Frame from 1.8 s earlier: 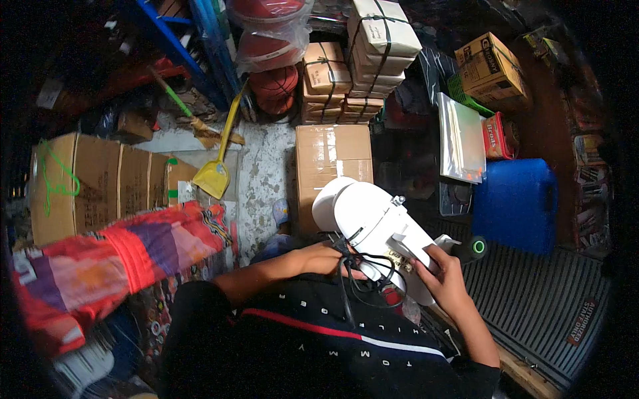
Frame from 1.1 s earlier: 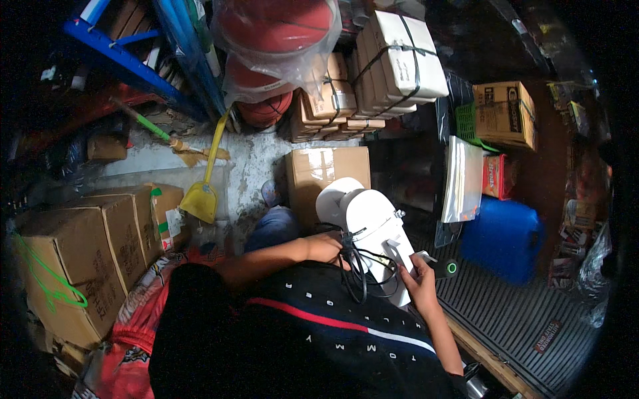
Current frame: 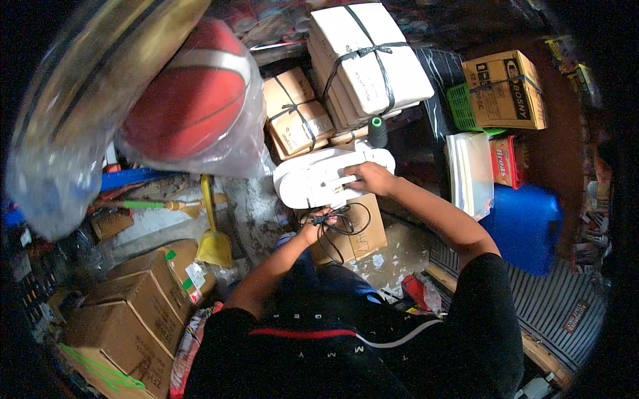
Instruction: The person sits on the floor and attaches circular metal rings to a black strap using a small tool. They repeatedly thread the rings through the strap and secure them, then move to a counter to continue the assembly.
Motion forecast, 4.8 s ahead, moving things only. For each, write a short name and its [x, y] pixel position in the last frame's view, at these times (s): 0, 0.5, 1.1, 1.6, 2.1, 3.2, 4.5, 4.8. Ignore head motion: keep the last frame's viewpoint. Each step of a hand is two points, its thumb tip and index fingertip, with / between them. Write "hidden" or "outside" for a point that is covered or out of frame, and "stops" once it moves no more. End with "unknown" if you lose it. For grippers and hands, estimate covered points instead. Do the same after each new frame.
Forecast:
black foot pedal with cord: [327, 219] [335, 212] [325, 220] [338, 239] outside hidden hidden hidden
crumpled clear plastic wrapper: hidden hidden hidden hidden hidden hidden [440, 389] [425, 380]
left hand: [334, 218]/[334, 215] [338, 226]/[330, 213] [330, 206]/[328, 185] [335, 230]/[333, 217] outside [442, 376]/[444, 373] [439, 382]/[441, 377] [411, 375]/[415, 371]
right hand: [349, 187]/[343, 174] [347, 177]/[335, 165] [362, 258]/[363, 250] [363, 314]/[362, 315] [358, 346]/[356, 345] [416, 377]/[420, 373] [446, 383]/[447, 376] [428, 381]/[432, 377]

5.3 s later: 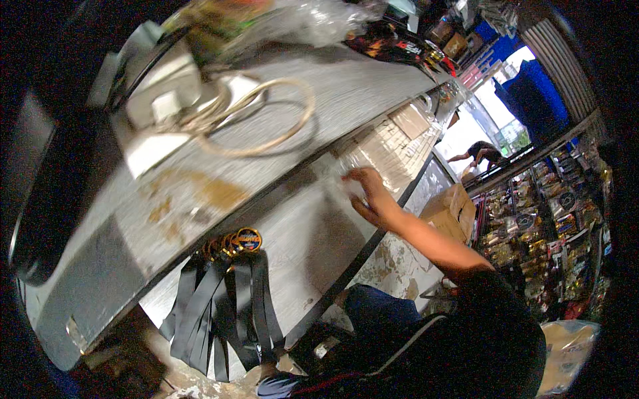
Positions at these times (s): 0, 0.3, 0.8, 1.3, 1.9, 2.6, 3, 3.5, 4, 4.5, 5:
red and blue thread snips: [371, 207] [371, 207] [360, 200] [267, 229] [314, 240] [339, 274] [321, 281] [303, 295] [300, 297] [302, 299] [328, 268]
crumpled clear plastic wrapper: [344, 190] [313, 162] stops
bunch of medals with black ribbons: [222, 294] [222, 294] [222, 294] [203, 280] [216, 289] [221, 293] stops
round medal with black ribbon: hidden hidden hidden hidden [298, 258] [316, 286] [313, 290] [312, 288] [312, 289] [312, 289] [314, 267]
left hand: [291, 359]/[283, 356] [273, 367]/[268, 365] [316, 318]/[312, 310] [261, 259]/[236, 241] [277, 278]/[273, 278] [298, 313]/[301, 306] [300, 316]/[301, 310] [301, 315]/[300, 309] [302, 315]/[300, 310] [301, 315]/[300, 311] [304, 312]/[291, 303]
right hand: [349, 201]/[345, 180] [326, 182]/[329, 147] [361, 201]/[357, 192] [255, 244]/[242, 224] [294, 249]/[289, 246] [333, 277]/[323, 264] [317, 277]/[312, 271] [300, 285]/[303, 270] [297, 289]/[305, 274] [298, 291]/[301, 274] [324, 270]/[309, 261]

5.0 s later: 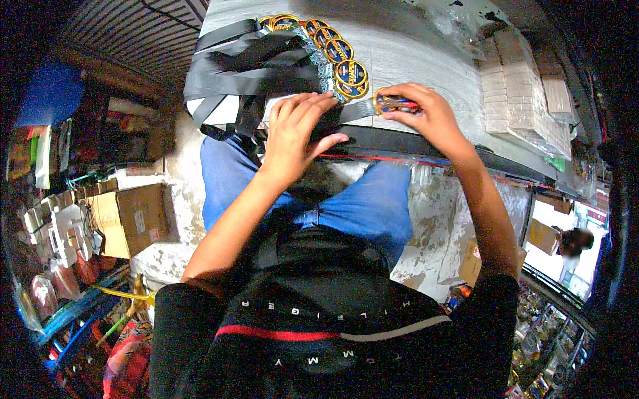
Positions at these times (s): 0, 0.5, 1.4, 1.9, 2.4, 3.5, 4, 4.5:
red and blue thread snips: [401, 106] [375, 79] [369, 110] [360, 93] [340, 94] [339, 95] [377, 117] [403, 68]
round medal with black ribbon: [387, 103] [456, 74] stops
round medal with black ribbon: hidden [349, 80] [352, 94] [345, 112] [347, 110] [347, 112] [359, 102] [442, 80]
left hand: [337, 129]/[335, 102] [321, 122]/[323, 108] [315, 115]/[327, 89] [322, 111]/[318, 102] [323, 114]/[319, 106] [323, 115]/[317, 108] [330, 120]/[315, 90] [339, 130]/[326, 91]
right hand: [392, 118]/[387, 96] [377, 88]/[384, 78] [358, 114]/[355, 85] [360, 89]/[365, 99] [339, 93]/[357, 104] [337, 93]/[361, 108] [360, 122]/[366, 92] [402, 74]/[400, 69]

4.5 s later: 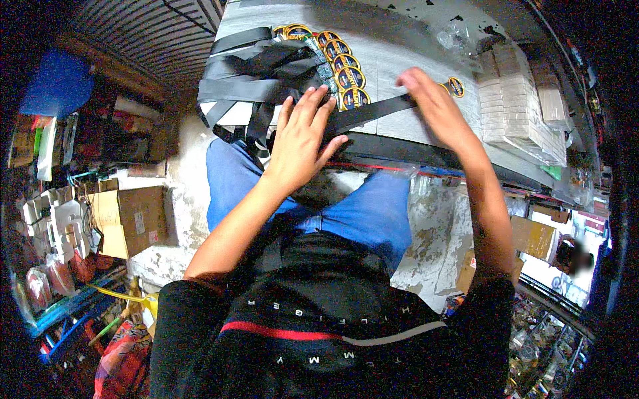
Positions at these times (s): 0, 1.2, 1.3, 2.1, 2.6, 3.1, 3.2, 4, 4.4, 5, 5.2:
red and blue thread snips: [405, 80] [349, 77] [350, 77] [348, 92] [349, 93] [339, 72] [338, 72] [356, 60] [374, 77] [367, 111] [372, 95]
round medal with black ribbon: hidden hidden hidden hidden hidden hidden hidden [354, 85] [355, 85] [360, 112] [362, 109]
left hand: [345, 136]/[333, 100] [345, 137]/[336, 101] [345, 139]/[338, 100] [344, 138]/[342, 102] [343, 137]/[346, 102] [349, 135]/[337, 92] [349, 135]/[337, 93] [350, 139]/[339, 96] [342, 120]/[338, 81] [334, 122]/[333, 99] [330, 121]/[332, 102]
right hand: [405, 85]/[403, 81] [343, 81]/[361, 82] [346, 81]/[364, 84] [348, 86]/[358, 92] [352, 85]/[362, 94] [340, 70]/[354, 68] [339, 72]/[353, 69] [351, 64]/[367, 68] [353, 92]/[367, 78] [356, 118]/[365, 103] [357, 113]/[372, 103]

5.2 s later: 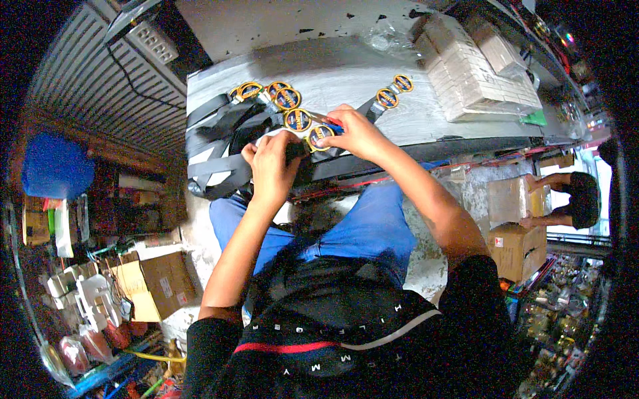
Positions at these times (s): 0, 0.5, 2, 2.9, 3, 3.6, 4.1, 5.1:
red and blue thread snips: [327, 122] [358, 41] [310, 138] [284, 123] stops
round medal with black ribbon: [321, 138] [316, 56] hidden hidden hidden hidden hidden hidden
left hand: [298, 157]/[293, 141] [286, 156]/[270, 140] [284, 161]/[283, 151] stops
right hand: [319, 143]/[330, 129] [331, 65]/[325, 49] [300, 130]/[309, 124] [282, 125]/[297, 122] stops

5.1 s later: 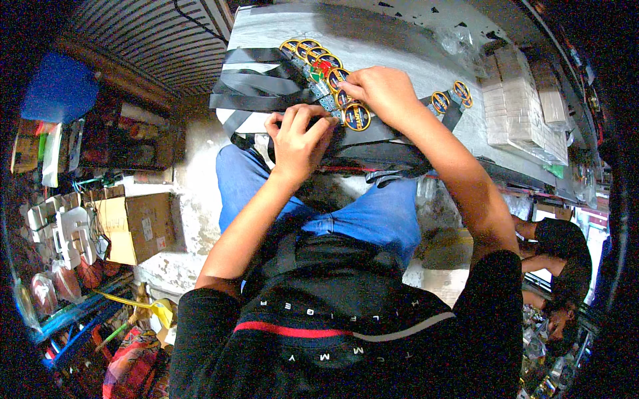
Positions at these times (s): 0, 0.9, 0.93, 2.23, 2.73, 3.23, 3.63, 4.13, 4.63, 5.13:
red and blue thread snips: [339, 90] [338, 89] [338, 89] [328, 76] [332, 85] [370, 99] [359, 87] [524, 94] [473, 82] [350, 91]
small bunch of ribboned medals: [356, 116] [356, 114] [356, 114] [355, 115] [355, 115] [357, 115] [358, 87] [523, 108] [464, 91] [465, 91]
left hand: [330, 130]/[331, 122] [328, 133]/[332, 124] [328, 133]/[331, 124] [332, 134]/[334, 123] [332, 134]/[334, 123] [330, 131]/[331, 124] [329, 118]/[317, 89] [375, 217]/[374, 208] [378, 226]/[377, 197] [318, 99]/[308, 74]
right hand: [340, 87]/[352, 87] [338, 88]/[351, 89] [338, 87]/[351, 89] [326, 74]/[345, 74] [328, 74]/[343, 74] [352, 111]/[351, 78] [342, 101]/[347, 89] [494, 103]/[494, 85] [462, 85]/[462, 78] [339, 101]/[334, 66]

